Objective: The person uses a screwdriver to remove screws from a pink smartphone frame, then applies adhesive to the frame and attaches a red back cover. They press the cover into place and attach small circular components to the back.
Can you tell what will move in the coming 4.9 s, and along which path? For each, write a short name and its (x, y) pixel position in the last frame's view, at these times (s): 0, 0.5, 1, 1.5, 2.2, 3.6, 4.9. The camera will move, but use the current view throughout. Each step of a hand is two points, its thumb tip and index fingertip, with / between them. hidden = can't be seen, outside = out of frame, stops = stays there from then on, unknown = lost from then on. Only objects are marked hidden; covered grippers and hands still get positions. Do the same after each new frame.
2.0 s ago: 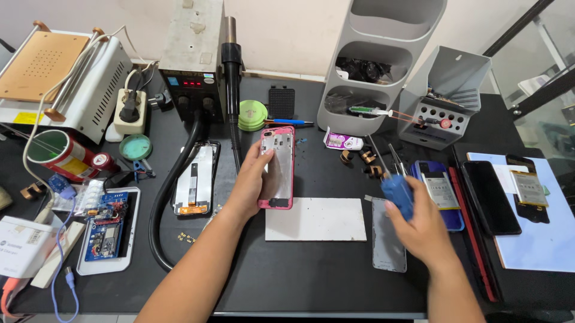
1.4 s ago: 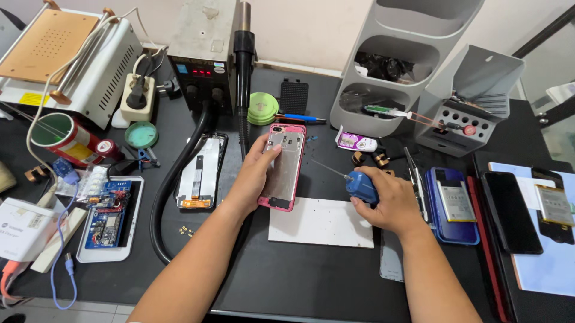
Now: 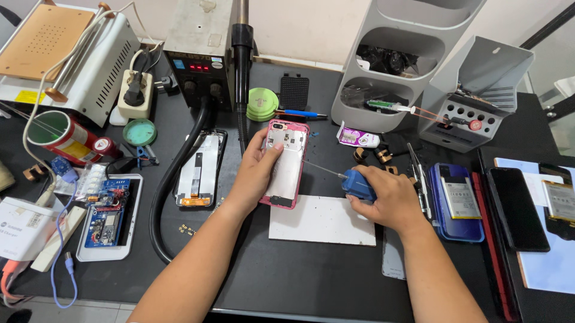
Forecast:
pink smartphone frame: (283, 164) (278, 159) (295, 172) (306, 222) (267, 169) (256, 103) (270, 89)
blue electric rotary tool with metal shaft: (358, 186) (356, 182) (370, 180) (354, 197) (337, 204) (342, 162) (344, 147)
left hand: (280, 144)/(282, 127) (274, 140)/(275, 122) (301, 164)/(297, 140) (305, 228)/(319, 201) (272, 173)/(280, 154) (260, 104)/(273, 96) (272, 90)/(285, 84)
right hand: (352, 198)/(356, 170) (347, 193)/(352, 165) (359, 189)/(368, 159) (339, 212)/(344, 195) (322, 216)/(328, 192) (334, 172)/(337, 146) (336, 157)/(338, 133)

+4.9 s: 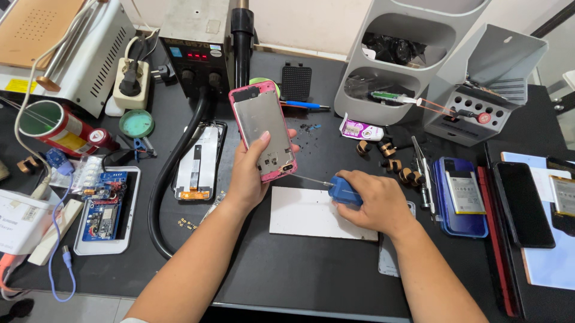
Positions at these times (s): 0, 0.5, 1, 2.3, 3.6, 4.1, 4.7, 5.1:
pink smartphone frame: (263, 131) (268, 129) (266, 126) (253, 125) (239, 134) (240, 135) (243, 134) (245, 132)
blue electric rotary tool with metal shaft: (345, 192) (345, 189) (346, 187) (344, 187) (336, 195) (334, 197) (336, 195) (338, 191)
left hand: (266, 134)/(281, 123) (271, 131)/(285, 119) (268, 126)/(278, 112) (242, 126)/(273, 112) (204, 139)/(232, 98) (204, 137)/(233, 99) (205, 135)/(235, 99) (207, 131)/(237, 97)
right hand: (337, 203)/(339, 176) (337, 201)/(339, 174) (337, 199)/(340, 171) (334, 198)/(338, 171) (328, 207)/(333, 179) (325, 210)/(330, 181) (327, 207)/(332, 180) (329, 203)/(334, 175)

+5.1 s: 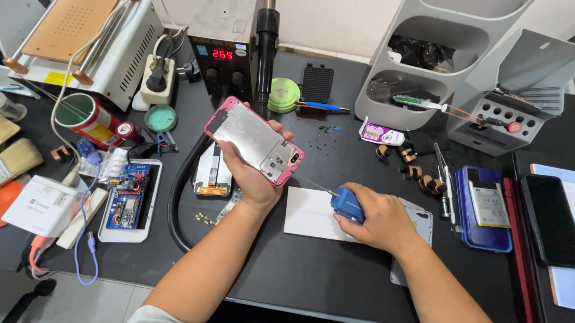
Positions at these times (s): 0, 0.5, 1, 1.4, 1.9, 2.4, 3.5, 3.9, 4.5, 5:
pink smartphone frame: (254, 141) (255, 141) (263, 141) (283, 149) (284, 151) (281, 151) (286, 152) (269, 146) (282, 157) (270, 144)
blue electric rotary tool with metal shaft: (348, 205) (350, 203) (366, 194) (344, 219) (341, 228) (335, 237) (342, 224) (331, 238) (387, 228) (371, 205)
left hand: (216, 139)/(249, 105) (218, 139)/(250, 105) (229, 134)/(266, 106) (249, 136)/(294, 118) (251, 136)/(296, 121) (249, 137)/(292, 117) (269, 140)/(301, 126) (241, 134)/(282, 122) (244, 142)/(296, 133) (233, 131)/(277, 112)
right hand: (338, 217)/(345, 188) (338, 214)/(346, 187) (356, 197)/(366, 176) (340, 217)/(338, 198) (332, 227)/(329, 199) (328, 233)/(322, 207) (336, 225)/(332, 196) (335, 232)/(324, 212) (350, 219)/(374, 234) (353, 208)/(382, 185)

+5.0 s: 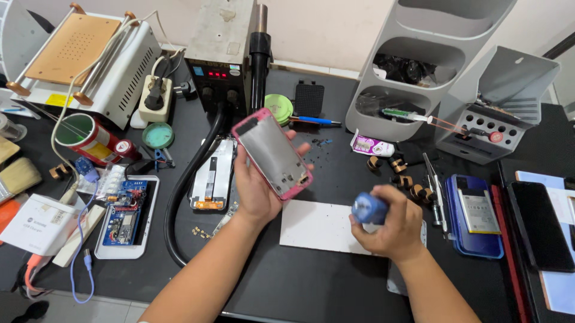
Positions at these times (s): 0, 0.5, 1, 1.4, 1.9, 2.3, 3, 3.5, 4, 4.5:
pink smartphone frame: (272, 153) (248, 157) (249, 157) (250, 156) (250, 156) (249, 156) (241, 159) (241, 161) (243, 162) (271, 160)
blue electric rotary tool with metal shaft: (369, 209) (336, 218) (336, 219) (334, 222) (335, 222) (332, 226) (334, 223) (331, 227) (329, 231) (366, 207)
left hand: (237, 142)/(277, 124) (205, 160)/(244, 127) (205, 159)/(250, 131) (206, 160)/(252, 131) (208, 161)/(257, 134) (207, 162)/(253, 133) (225, 155)/(229, 126) (223, 157)/(228, 128) (225, 159)/(229, 130) (269, 161)/(256, 132)
right hand: (352, 213)/(379, 190) (327, 230)/(333, 201) (328, 230)/(332, 203) (326, 233)/(331, 204) (328, 234)/(332, 204) (324, 238)/(329, 207) (323, 234)/(332, 205) (321, 238)/(330, 209) (319, 241)/(327, 212) (342, 212)/(356, 194)

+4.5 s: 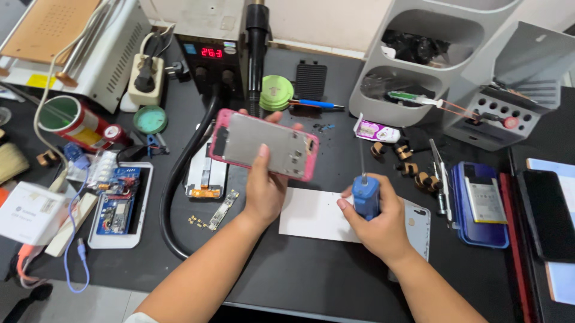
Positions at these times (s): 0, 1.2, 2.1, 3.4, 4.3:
pink smartphone frame: (264, 145) (318, 155) (303, 152) (291, 179) (319, 211)
blue electric rotary tool with metal shaft: (366, 196) (401, 188) (385, 188) (391, 192) (423, 200)
left hand: (262, 147)/(248, 114) (309, 171)/(317, 151) (286, 160)/(299, 146) (282, 190)/(327, 154) (323, 231)/(332, 184)
right hand: (340, 201)/(356, 182) (382, 192)/(404, 164) (368, 193)/(385, 167) (373, 194)/(394, 169) (452, 194)/(440, 161)

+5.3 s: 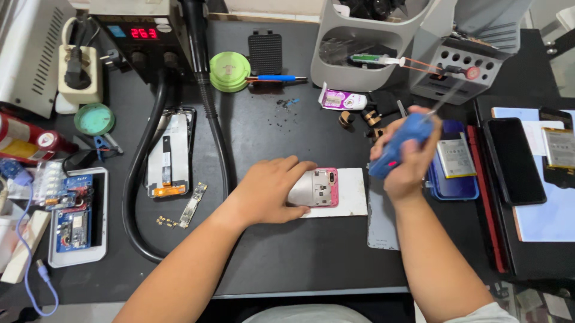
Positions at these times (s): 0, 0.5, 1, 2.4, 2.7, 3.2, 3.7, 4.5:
pink smartphone frame: (298, 188) (300, 193) (313, 190) (307, 177) stops
blue electric rotary tool with metal shaft: (401, 145) (325, 183) (337, 169) (348, 143) (349, 141) (338, 158) (236, 155) (232, 155)
left hand: (305, 212)/(313, 167) (305, 208)/(311, 171) (315, 209)/(321, 163) (283, 124)/(283, 124) (280, 123)/(280, 125) (324, 161)/(333, 141) (299, 150)/(305, 133) (299, 158)/(301, 151)
right hand: (408, 139)/(416, 110) (310, 195)/(320, 160) (323, 181)/(333, 147) (335, 159)/(344, 121) (335, 157)/(346, 119) (318, 177)/(348, 143) (347, 145)/(360, 116) (338, 155)/(343, 152)

